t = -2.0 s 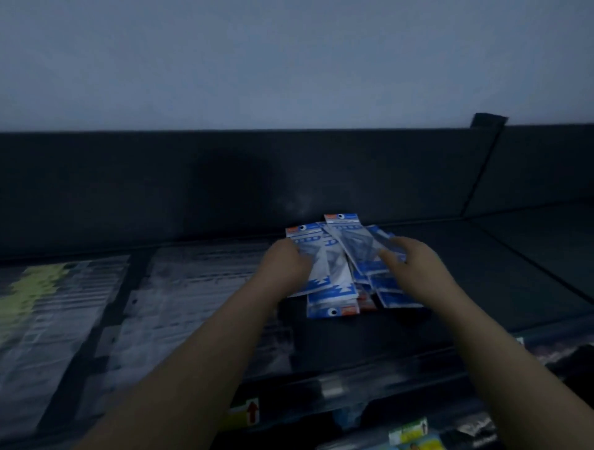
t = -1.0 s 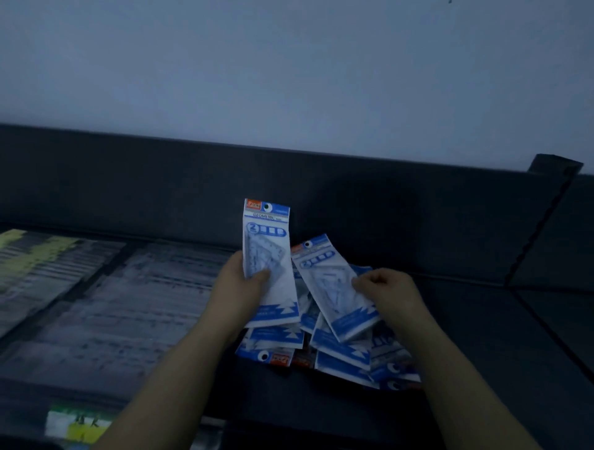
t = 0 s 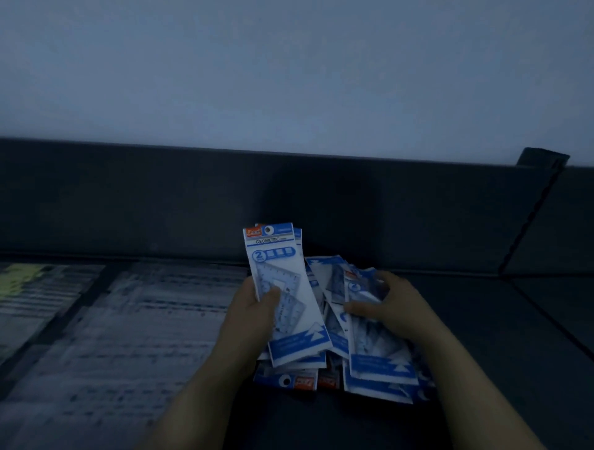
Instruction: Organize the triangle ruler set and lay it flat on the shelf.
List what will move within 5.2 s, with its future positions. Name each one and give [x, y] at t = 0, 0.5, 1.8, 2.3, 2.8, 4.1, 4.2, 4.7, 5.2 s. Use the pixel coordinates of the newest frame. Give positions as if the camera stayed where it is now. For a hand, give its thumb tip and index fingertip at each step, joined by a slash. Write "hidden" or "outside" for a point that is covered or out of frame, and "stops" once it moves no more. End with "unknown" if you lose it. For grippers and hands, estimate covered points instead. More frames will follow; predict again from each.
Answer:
stack of blue-and-white triangle ruler packets: [284, 295] [294, 304] [295, 298] [312, 286] [289, 275] [273, 300] [284, 302] [297, 308] [302, 305]
left hand: [274, 283]/[281, 273] [283, 290]/[292, 283] [292, 304]/[294, 283] [328, 278]/[322, 266] [299, 270]/[285, 259] [265, 283]/[269, 277] [281, 273]/[289, 276] [302, 288]/[297, 282] [293, 270]/[300, 274]
right hand: [340, 303]/[370, 269] [347, 327]/[373, 301] [387, 319]/[411, 317] [387, 314]/[373, 295] [367, 279]/[363, 276] [391, 295]/[381, 279] [388, 320]/[368, 300] [390, 342]/[366, 317] [383, 289]/[375, 276]

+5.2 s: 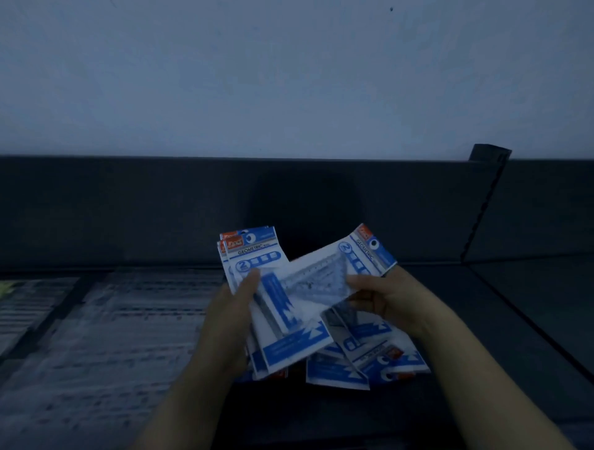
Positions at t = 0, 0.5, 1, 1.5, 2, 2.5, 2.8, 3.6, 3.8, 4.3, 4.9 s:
stack of blue-and-white triangle ruler packets: [272, 302] [283, 299] [271, 300] [293, 294] [272, 303] [295, 304] [280, 288] [258, 311] [263, 313] [282, 299] [393, 279]
loose pile of triangle ruler packets: [357, 348] [357, 348] [357, 348] [357, 348] [357, 348] [357, 348] [357, 348] [357, 348] [357, 348] [357, 348] [321, 329]
left hand: [261, 270]/[270, 273] [286, 297]/[283, 281] [273, 289]/[268, 278] [294, 289]/[285, 267] [273, 294]/[266, 281] [294, 284]/[287, 274] [282, 269]/[271, 262] [254, 296]/[240, 286] [259, 301]/[247, 289] [284, 284]/[273, 269] [331, 323]/[286, 273]
right hand: [346, 281]/[340, 271] [346, 275]/[350, 268] [355, 287]/[360, 282] [345, 280]/[345, 274] [341, 320]/[350, 310] [356, 274]/[350, 257] [346, 277]/[339, 281] [338, 298]/[336, 301] [318, 301]/[329, 289] [301, 292]/[302, 287] [387, 284]/[386, 284]

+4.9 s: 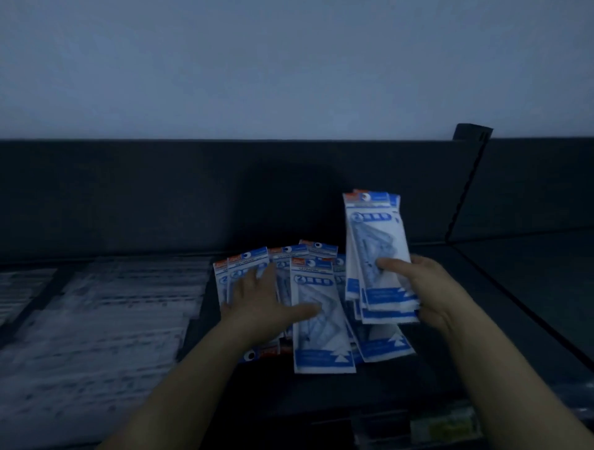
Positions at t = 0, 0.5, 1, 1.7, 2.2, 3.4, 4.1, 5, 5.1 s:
stack of blue-and-white triangle ruler packets: [379, 258] [438, 247] [539, 273] [473, 232] [492, 227] [510, 248] [534, 258] [404, 290] [404, 290]
loose pile of triangle ruler packets: [306, 306] [303, 302] [276, 295] [276, 295] [276, 295] [276, 295] [297, 305] [296, 309] [296, 309]
left hand: [318, 302]/[273, 256] [323, 296]/[282, 248] [412, 292]/[398, 250] [383, 256]/[372, 240] [394, 258]/[384, 235] [412, 282]/[387, 251] [312, 267]/[302, 261] [247, 290]/[235, 274] [241, 290]/[231, 269]
right hand: [373, 262]/[372, 263] [373, 262]/[368, 264] [451, 297]/[438, 271] [424, 264]/[415, 230] [428, 265]/[436, 210] [437, 279]/[409, 248] [396, 286]/[388, 260] [311, 302]/[321, 277] [316, 301]/[319, 297]

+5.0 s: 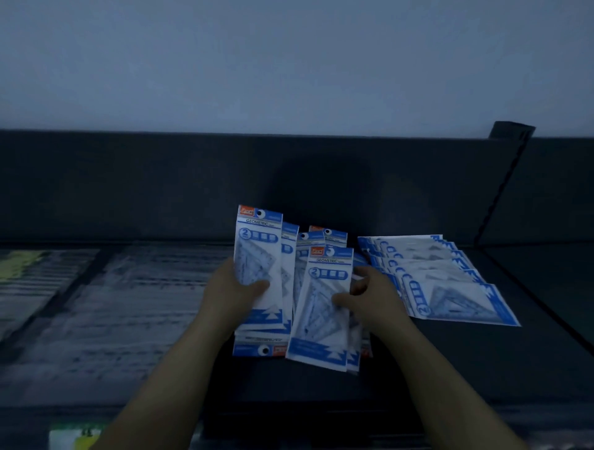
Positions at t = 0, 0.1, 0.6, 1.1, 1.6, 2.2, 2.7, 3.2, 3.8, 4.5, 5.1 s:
stack of blue-and-white triangle ruler packets: [260, 269] [260, 270] [255, 268] [229, 263] [297, 282] [262, 291] [260, 268] [238, 265] [281, 265] [262, 272] [303, 289]
left hand: [269, 279]/[258, 264] [264, 279]/[254, 259] [258, 281]/[254, 263] [224, 267]/[233, 251] [274, 267]/[275, 256] [265, 274]/[262, 262] [259, 251]/[255, 244] [232, 250]/[240, 247] [281, 257]/[291, 259] [259, 254]/[262, 255] [300, 264]/[306, 267]
right hand: [331, 295]/[342, 272] [335, 295]/[338, 291] [326, 270]/[319, 276] [339, 253]/[334, 253] [333, 258]/[330, 263] [335, 306]/[353, 275] [308, 309]/[308, 302] [393, 240]/[384, 245] [353, 236]/[354, 241] [412, 214]/[409, 218] [342, 238]/[343, 243]

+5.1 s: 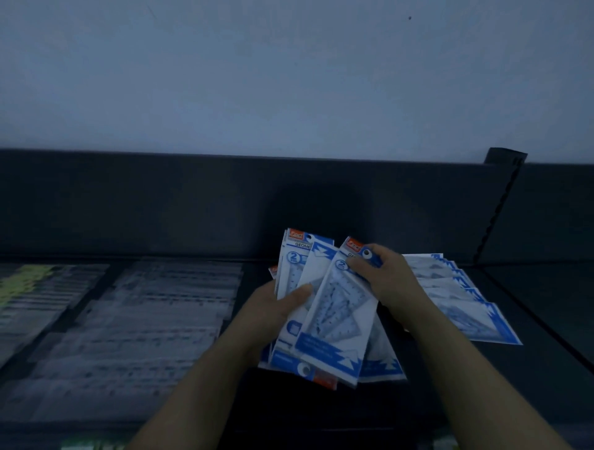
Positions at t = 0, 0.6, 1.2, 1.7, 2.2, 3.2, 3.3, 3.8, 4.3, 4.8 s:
stack of blue-and-white triangle ruler packets: [311, 306] [283, 284] [281, 279] [314, 292] [336, 313] [254, 319] [256, 316] [270, 305] [274, 315] [245, 312]
left hand: [308, 281]/[314, 285] [293, 283]/[293, 278] [282, 264]/[290, 265] [309, 275]/[319, 274] [333, 292]/[338, 294] [243, 305]/[242, 306] [244, 302]/[241, 301] [271, 304]/[260, 284] [269, 314]/[258, 293] [245, 310]/[235, 293]
right hand: [348, 257]/[349, 261] [371, 273]/[371, 274] [357, 266]/[354, 271] [353, 272]/[347, 274] [349, 249]/[352, 251] [346, 295]/[352, 306] [353, 284]/[355, 297] [345, 330]/[374, 315] [362, 302]/[358, 305] [306, 302]/[340, 292]

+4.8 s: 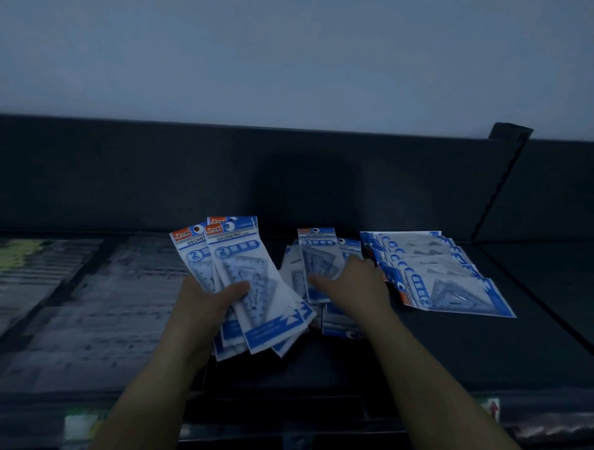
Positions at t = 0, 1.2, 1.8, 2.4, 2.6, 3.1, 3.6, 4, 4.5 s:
stack of blue-and-white triangle ruler packets: [246, 286] [266, 290] [294, 283] [307, 274] [315, 263] [333, 302] [351, 299] [450, 289] [473, 314]
left hand: [247, 285]/[236, 268] [270, 283]/[255, 263] [284, 270]/[270, 257] [302, 268]/[289, 253] [311, 267]/[285, 241] [305, 310]/[274, 245] [319, 296]/[303, 258] [413, 289]/[396, 259] [450, 288]/[425, 249]
right hand: [308, 277]/[340, 267] [326, 299]/[356, 288] [340, 286]/[329, 284] [310, 297]/[317, 272] [332, 301]/[328, 266] [369, 328]/[373, 277] [381, 315]/[389, 288] [476, 292]/[472, 266] [471, 289]/[464, 249]

